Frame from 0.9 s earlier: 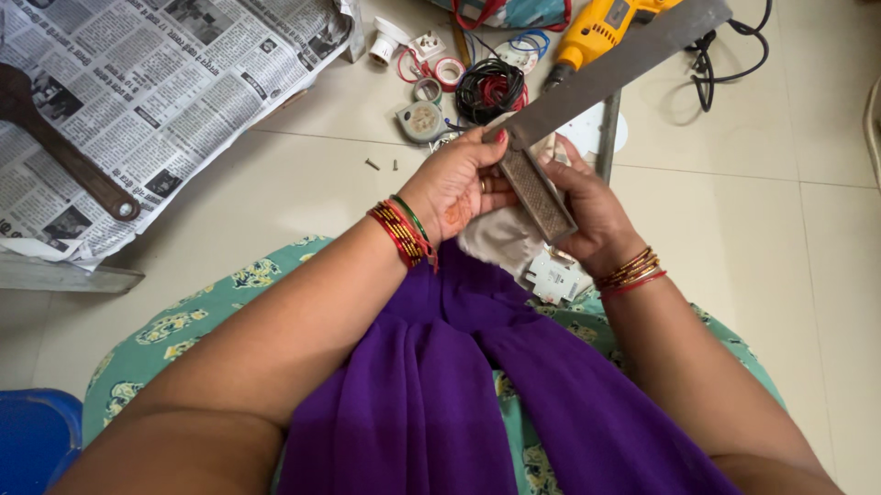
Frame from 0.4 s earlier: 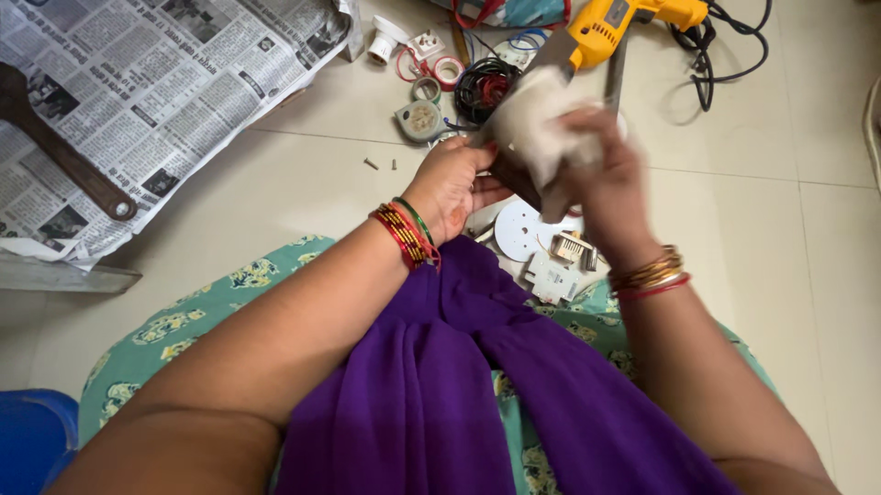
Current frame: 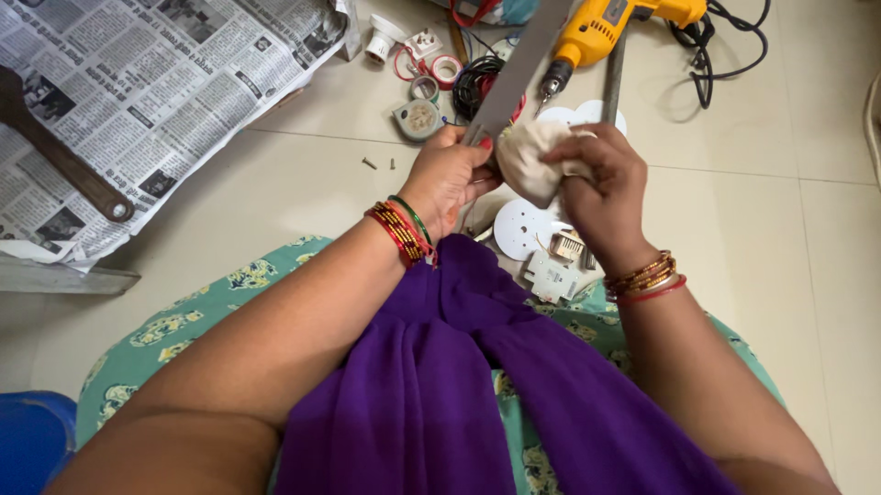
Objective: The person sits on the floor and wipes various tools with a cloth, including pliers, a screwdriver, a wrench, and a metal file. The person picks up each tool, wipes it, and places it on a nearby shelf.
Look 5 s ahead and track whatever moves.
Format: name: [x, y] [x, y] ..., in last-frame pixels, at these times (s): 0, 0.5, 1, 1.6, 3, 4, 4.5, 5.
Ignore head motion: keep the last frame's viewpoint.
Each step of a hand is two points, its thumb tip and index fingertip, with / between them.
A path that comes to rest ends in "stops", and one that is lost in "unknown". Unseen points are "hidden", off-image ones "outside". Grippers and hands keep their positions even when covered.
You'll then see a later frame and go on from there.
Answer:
metal try square: [508, 85] [498, 95] [548, 103] [546, 126] [522, 159] [533, 133] [543, 149] [541, 106]
off-white cloth: [537, 158] [527, 159] [563, 131] [580, 134] [551, 145] [631, 139] [600, 146] [525, 169]
left hand: [491, 147]/[489, 134] [487, 149]/[494, 124] [513, 158]/[528, 147] [513, 172]/[527, 160] [518, 179]/[532, 164] [505, 157]/[516, 147] [519, 172]/[533, 160] [505, 150]/[517, 131]
right hand: [573, 179]/[546, 157] [526, 184]/[542, 173] [570, 144]/[583, 109] [584, 145]/[594, 110] [562, 171]/[557, 116] [640, 136]/[658, 109] [613, 149]/[626, 107] [536, 183]/[536, 144]

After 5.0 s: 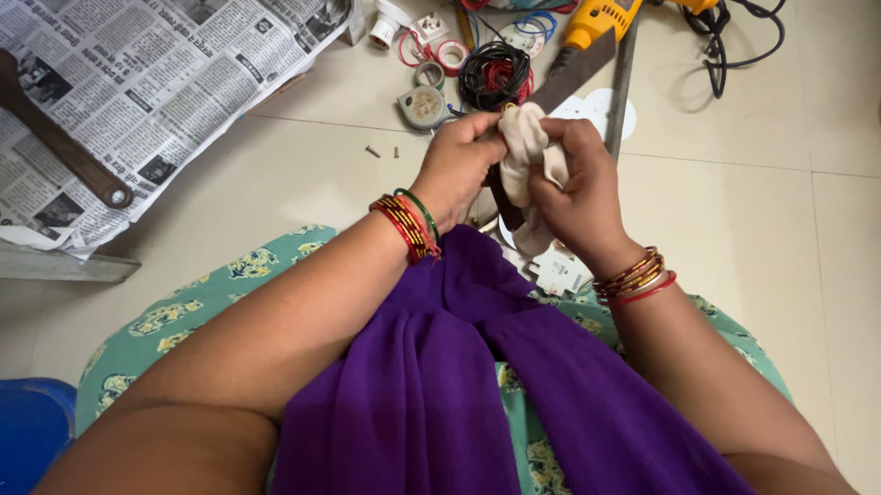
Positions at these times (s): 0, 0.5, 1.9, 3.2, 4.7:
metal try square: [548, 94] [524, 88] [480, 85] [487, 118] [496, 99]
off-white cloth: [530, 158] [524, 148] [520, 165] [495, 239] [540, 185]
left hand: [510, 139]/[522, 119] [503, 125]/[514, 106] [477, 119]/[485, 109] [491, 157]/[489, 145] [511, 118]/[518, 129]
right hand: [542, 173]/[542, 132] [539, 179]/[534, 130] [531, 188]/[508, 157] [507, 232]/[497, 198] [550, 171]/[571, 129]

